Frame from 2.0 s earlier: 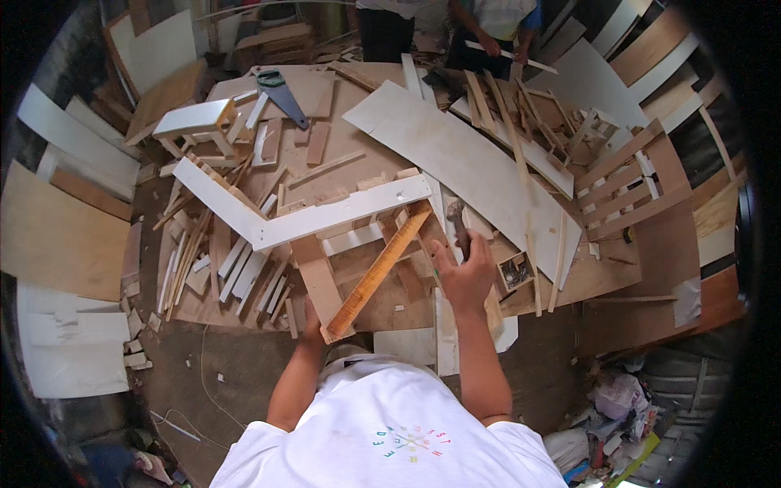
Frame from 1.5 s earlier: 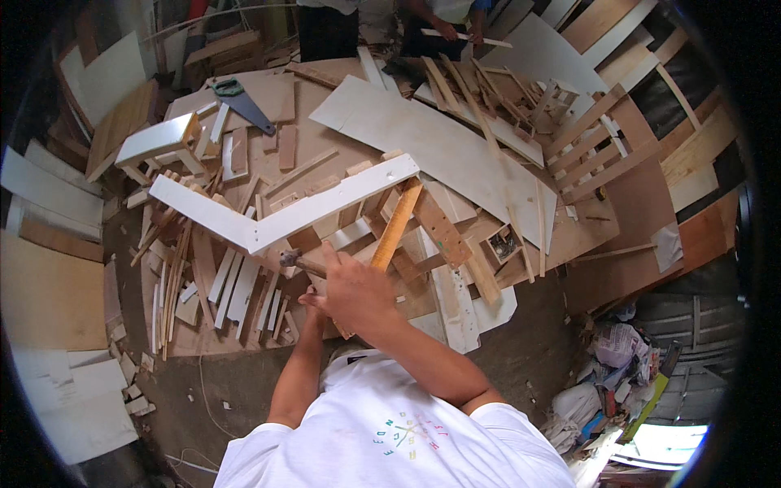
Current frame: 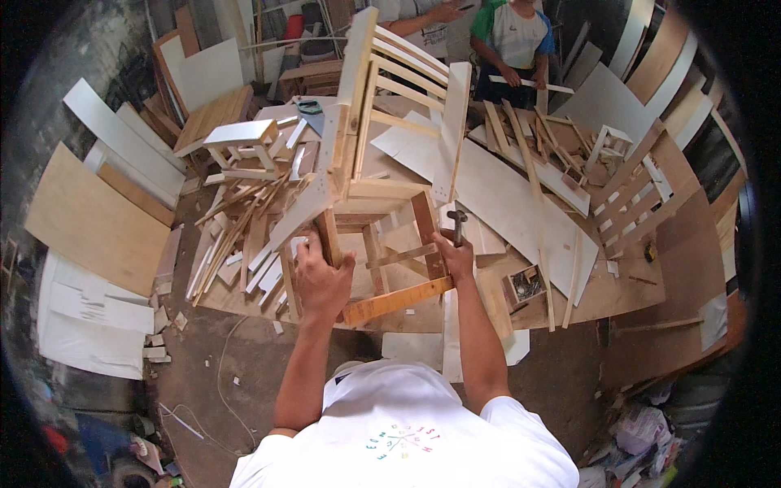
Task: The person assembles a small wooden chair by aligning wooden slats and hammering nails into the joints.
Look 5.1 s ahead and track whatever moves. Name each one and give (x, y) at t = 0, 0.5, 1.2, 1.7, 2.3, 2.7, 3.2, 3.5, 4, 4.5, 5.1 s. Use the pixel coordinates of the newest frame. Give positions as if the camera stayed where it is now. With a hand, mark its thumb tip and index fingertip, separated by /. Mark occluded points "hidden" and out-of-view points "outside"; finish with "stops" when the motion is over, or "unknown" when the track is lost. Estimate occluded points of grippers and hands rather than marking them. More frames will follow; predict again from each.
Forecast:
white and wood chair frame: (384, 195) (403, 189) (430, 197) (421, 207) (384, 225) (381, 222) (375, 216) stops
claw hammer: (458, 227) (405, 262) (440, 267) (458, 250) (433, 269) (437, 267) (462, 322) (497, 356) (543, 345) (556, 317) (536, 306)
left hand: (351, 254)/(311, 232) (386, 217)/(351, 196) (339, 226)/(329, 229) (336, 244)/(330, 243) (308, 273)/(298, 270) (323, 267)/(295, 237) (419, 310)/(416, 285) (484, 364)/(485, 350) (503, 342)/(499, 338) (521, 327)/(518, 325) (516, 342)/(511, 340)
right hand: (438, 236)/(438, 233) (373, 282)/(389, 258) (405, 276)/(424, 264) (428, 264)/(440, 265) (409, 281)/(413, 277) (412, 275)/(423, 267) (444, 329)/(447, 322) (486, 365)/(490, 356) (529, 354)/(535, 350) (548, 326)/(554, 321) (536, 315)/(536, 308)

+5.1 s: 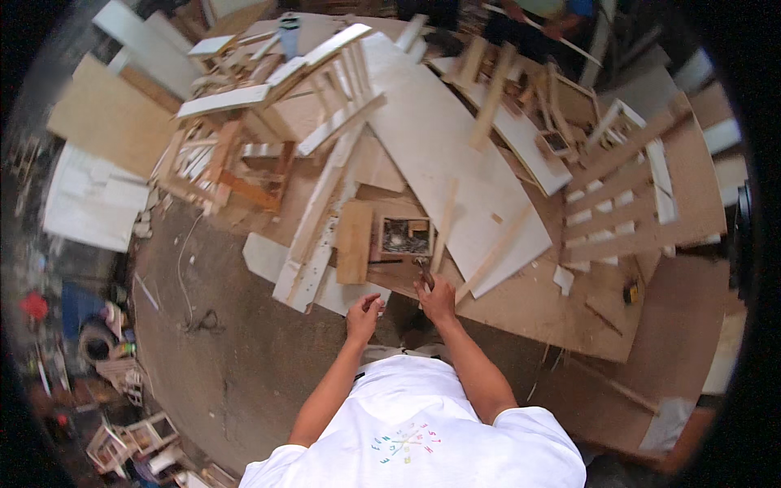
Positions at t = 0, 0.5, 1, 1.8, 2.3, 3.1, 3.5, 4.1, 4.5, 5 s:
claw hammer: (425, 272) (358, 261) (298, 240) (281, 266) (271, 200) (283, 199) (287, 208) (268, 230) (293, 268) (358, 328)
left hand: (379, 301)/(380, 296) (323, 291)/(326, 285) (263, 248)/(271, 246) (236, 258)/(241, 253) (217, 194)/(216, 193) (225, 191)/(224, 183) (217, 209)/(213, 199) (228, 226)/(226, 210) (250, 244)/(253, 232) (299, 300)/(306, 292)
right hand: (418, 283)/(425, 275) (349, 272)/(358, 266) (286, 251)/(292, 243) (269, 272)/(277, 268) (265, 190)/(272, 184) (276, 187)/(290, 182) (277, 201)/(293, 198) (257, 238)/(267, 233) (278, 273)/(294, 270) (340, 326)/(353, 326)

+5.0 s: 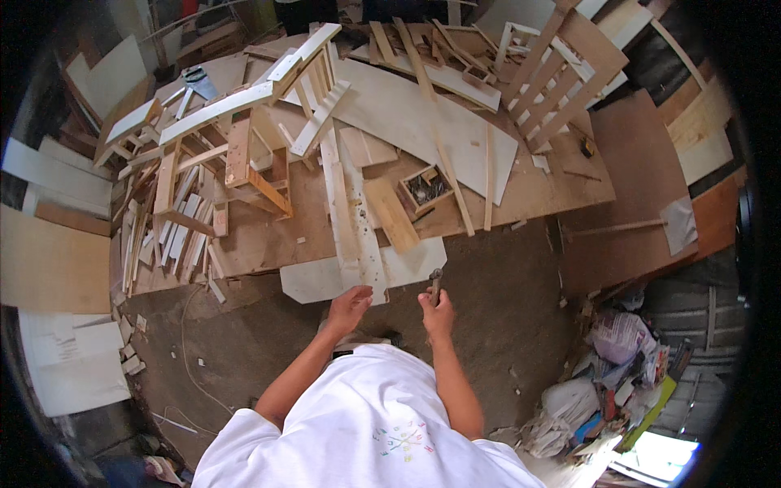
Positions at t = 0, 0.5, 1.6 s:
claw hammer: (434, 287) (425, 247) (447, 202)
left hand: (369, 299)/(370, 289) (379, 251)/(374, 243) (445, 219)/(436, 206)
right hand: (420, 295)/(428, 290) (410, 261)/(421, 259) (448, 215)/(452, 200)

